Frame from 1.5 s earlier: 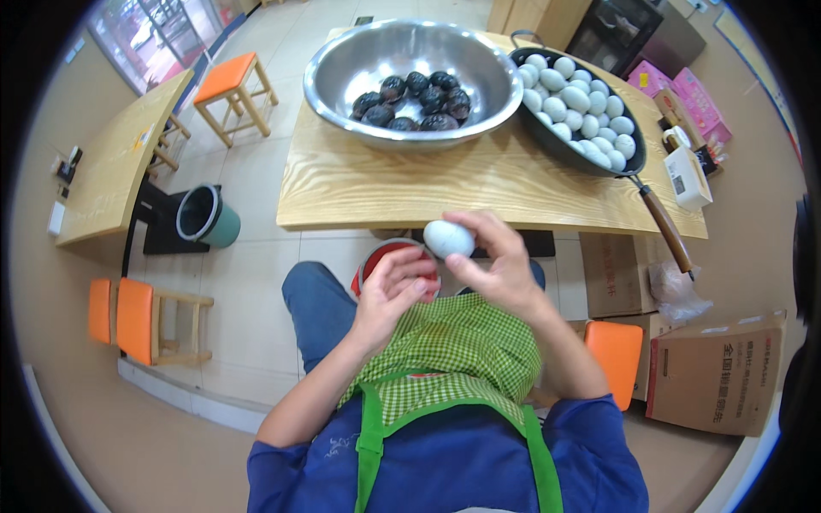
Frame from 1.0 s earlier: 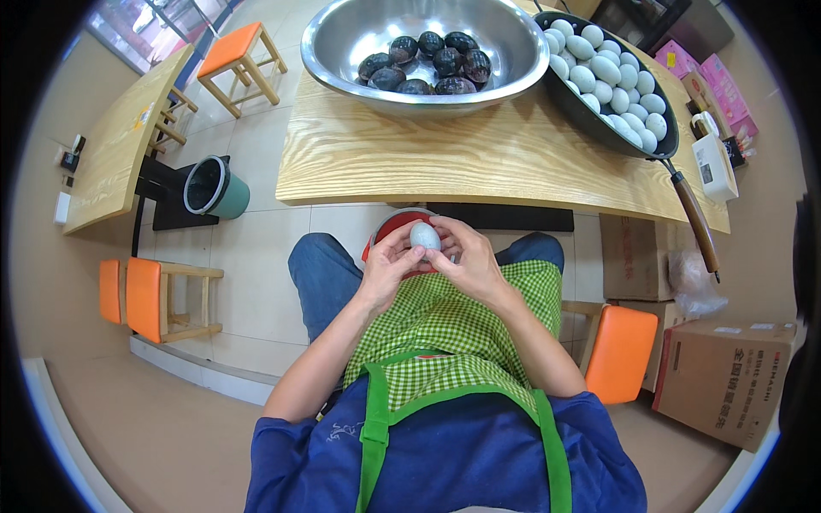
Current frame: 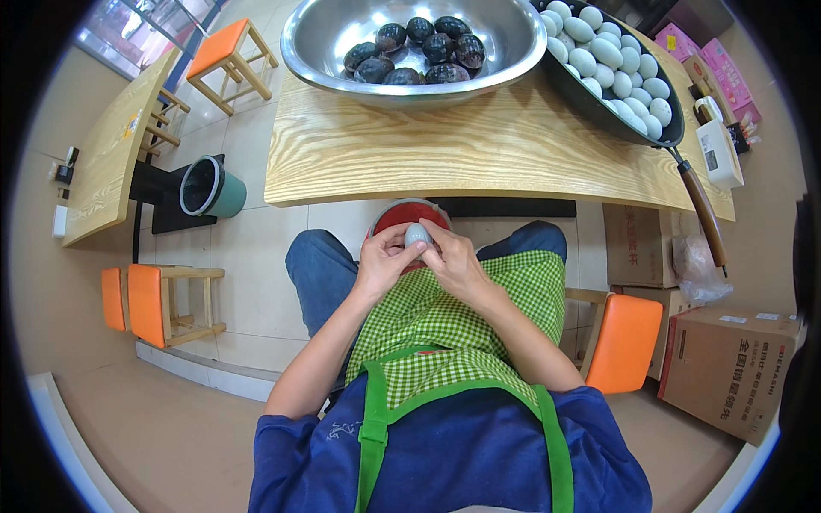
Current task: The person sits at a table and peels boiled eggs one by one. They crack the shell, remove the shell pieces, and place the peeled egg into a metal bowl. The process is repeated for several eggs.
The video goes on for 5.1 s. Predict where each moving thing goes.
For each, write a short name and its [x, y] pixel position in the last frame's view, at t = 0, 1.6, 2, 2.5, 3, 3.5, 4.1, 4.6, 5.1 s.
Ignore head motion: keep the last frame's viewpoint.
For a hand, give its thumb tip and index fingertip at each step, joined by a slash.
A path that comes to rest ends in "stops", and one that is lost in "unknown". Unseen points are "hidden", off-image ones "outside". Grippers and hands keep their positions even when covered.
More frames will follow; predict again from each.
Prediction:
preserved egg (pale blue shell, dark inside): [417, 237] [407, 233] [406, 233] [400, 231] [404, 239] [406, 241] [407, 241] [395, 234] [399, 234]
left hand: [421, 242]/[417, 225] [413, 238]/[407, 225] [410, 236]/[405, 224] [400, 232]/[402, 224] [411, 249]/[405, 225] [413, 251]/[407, 226] [414, 250]/[408, 228] [388, 233]/[399, 223] [390, 229]/[396, 219]
right hand: [427, 247]/[426, 221] [418, 246]/[421, 224] [427, 240]/[419, 224] [420, 239]/[418, 219] [417, 252]/[407, 220] [418, 252]/[408, 225] [429, 249]/[413, 223] [429, 237]/[420, 221] [414, 242]/[415, 234]

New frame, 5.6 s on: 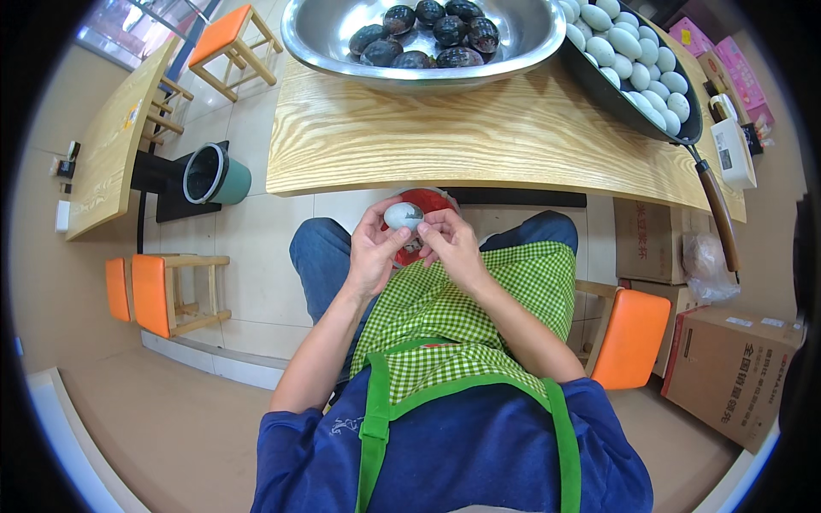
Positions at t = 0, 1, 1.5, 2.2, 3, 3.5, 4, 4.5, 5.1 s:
preserved egg (pale blue shell, dark inside): [403, 218] [409, 223] [410, 226] [410, 231] [401, 228] [408, 230] [411, 230] [411, 230] [413, 238]
left hand: [409, 229]/[399, 200] [421, 243]/[399, 217] [420, 245]/[399, 218] [407, 233]/[400, 216] [396, 226]/[396, 213] [414, 238]/[405, 213] [416, 238]/[409, 214] [409, 233]/[409, 214] [400, 236]/[412, 224]
right hand: [421, 230]/[424, 220] [425, 225]/[425, 227] [429, 230]/[429, 233] [437, 226]/[438, 227] [421, 228]/[415, 209] [423, 235]/[413, 214] [431, 236]/[416, 215] [432, 234]/[416, 215] [442, 231]/[426, 224]

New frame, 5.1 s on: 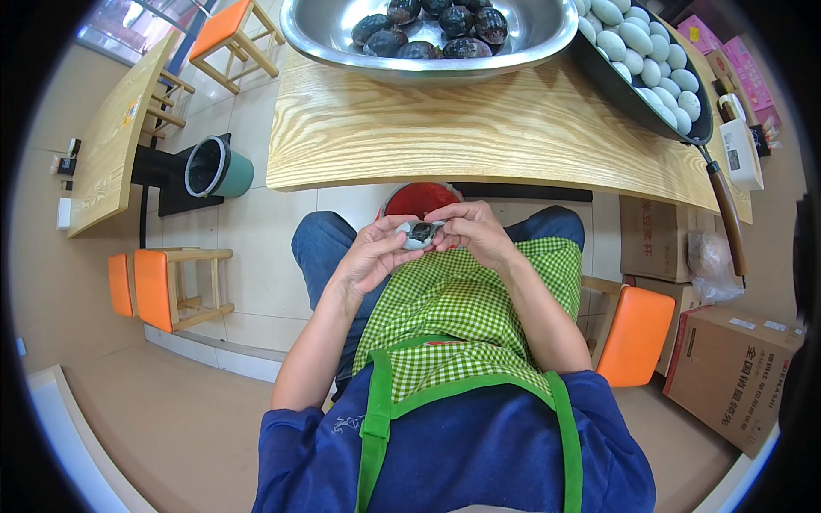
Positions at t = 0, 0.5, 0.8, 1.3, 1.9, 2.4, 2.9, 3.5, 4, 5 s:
preserved egg (pale blue shell, dark inside): [417, 233] [406, 217] [404, 215] [415, 219] [418, 218] [417, 219] [420, 222] [416, 220] [416, 224] [415, 217]
left hand: [404, 231]/[417, 218] [397, 222]/[400, 204] [410, 227]/[398, 202] [422, 234]/[405, 204] [426, 231]/[413, 206] [416, 228]/[409, 206] [429, 238]/[416, 205] [411, 224]/[414, 209] [425, 237]/[417, 210] [404, 220]/[409, 212]
right hand: [447, 226]/[430, 219] [435, 219]/[437, 201] [422, 225]/[421, 203] [427, 226]/[418, 204] [436, 222]/[425, 201] [428, 225]/[421, 200] [436, 228]/[428, 202] [439, 221]/[431, 202] [429, 230]/[421, 207] [430, 224]/[428, 208]

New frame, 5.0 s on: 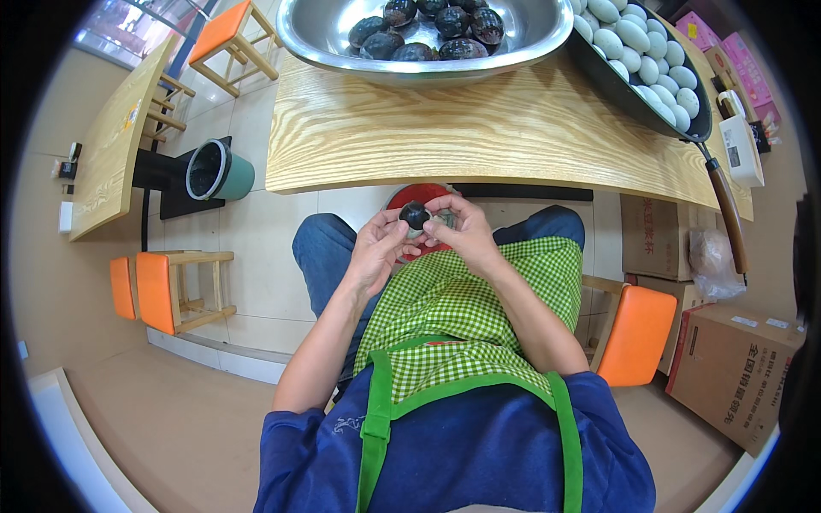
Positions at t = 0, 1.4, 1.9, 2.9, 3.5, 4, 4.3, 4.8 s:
left hand: [404, 221]/[409, 214] [424, 240]/[408, 212] [414, 232]/[411, 211] [414, 236]/[395, 212] [420, 245]/[400, 219] [419, 243]/[405, 214] [417, 237]/[405, 210] [410, 233]/[407, 210]
right hand: [429, 225]/[428, 209] [431, 227]/[433, 215] [437, 223]/[436, 215] [412, 230]/[409, 216] [422, 234]/[411, 218] [426, 227]/[419, 217] [423, 222]/[422, 218] [434, 213]/[430, 212]

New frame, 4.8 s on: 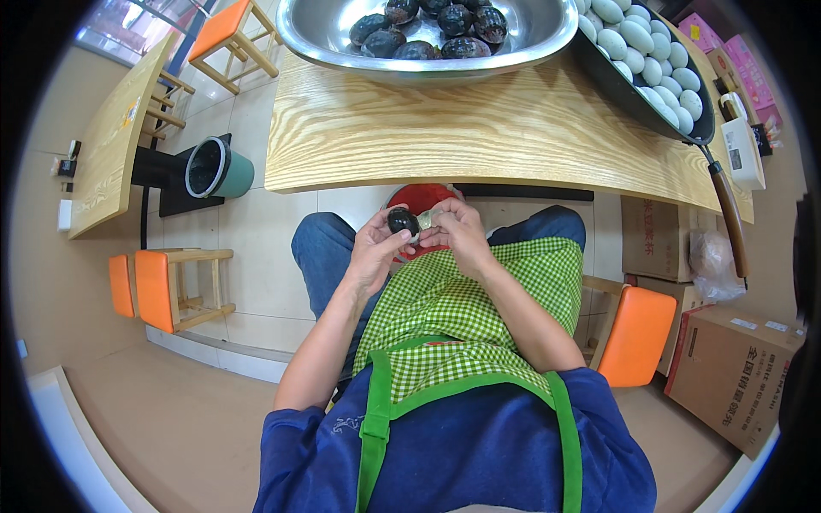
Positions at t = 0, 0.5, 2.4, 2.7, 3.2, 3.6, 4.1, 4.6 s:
preserved egg (pale blue shell, dark inside): [403, 224] [402, 228] [389, 222] [390, 242] outside [403, 4] [416, 27] [416, 27]
pale blue egg: hidden hidden hidden hidden hidden hidden [621, 53] [545, 143]
left hand: [409, 233]/[407, 210] [419, 239]/[408, 208] [382, 213]/[389, 206] [396, 239]/[394, 211] [414, 3]/outside [434, 8]/outside [491, 225]/[492, 202] [427, 229]/[428, 217]
right hand: [434, 213]/[430, 212] [420, 230]/[418, 213] [430, 221]/[425, 205] [423, 220]/[430, 220] [430, 229]/[428, 214] [644, 91]/[631, 62] [622, 58]/[617, 48] [536, 150]/[535, 124]

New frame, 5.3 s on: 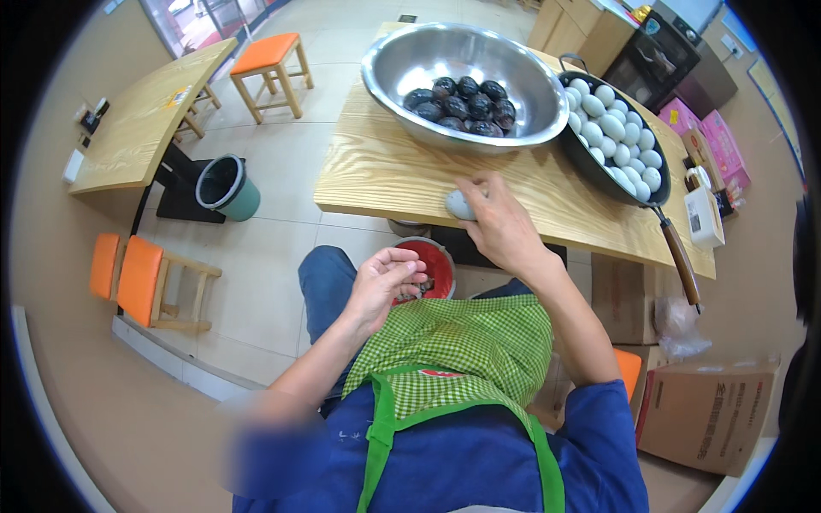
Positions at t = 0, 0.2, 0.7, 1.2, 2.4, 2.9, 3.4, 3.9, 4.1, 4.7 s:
pale blue egg: [462, 204] [476, 201] [467, 198] [440, 253] [419, 271] [431, 272] [436, 268] [432, 268] [437, 270] [480, 177]
left hand: [415, 264]/[416, 257] [416, 266]/[420, 260] [399, 254]/[401, 247] [422, 263]/[425, 250] [425, 281]/[413, 258] [432, 284]/[426, 258] [435, 279]/[429, 256] [436, 282]/[425, 257] [440, 285]/[431, 254] [389, 247]/[390, 245]
right hand: [467, 222]/[467, 181] [473, 212]/[483, 180] [460, 213]/[469, 174] [435, 267]/[444, 228] [431, 272]/[425, 257] [438, 277]/[435, 255] [443, 277]/[442, 257] [440, 277]/[439, 255] [443, 275]/[443, 250] [479, 193]/[485, 162]

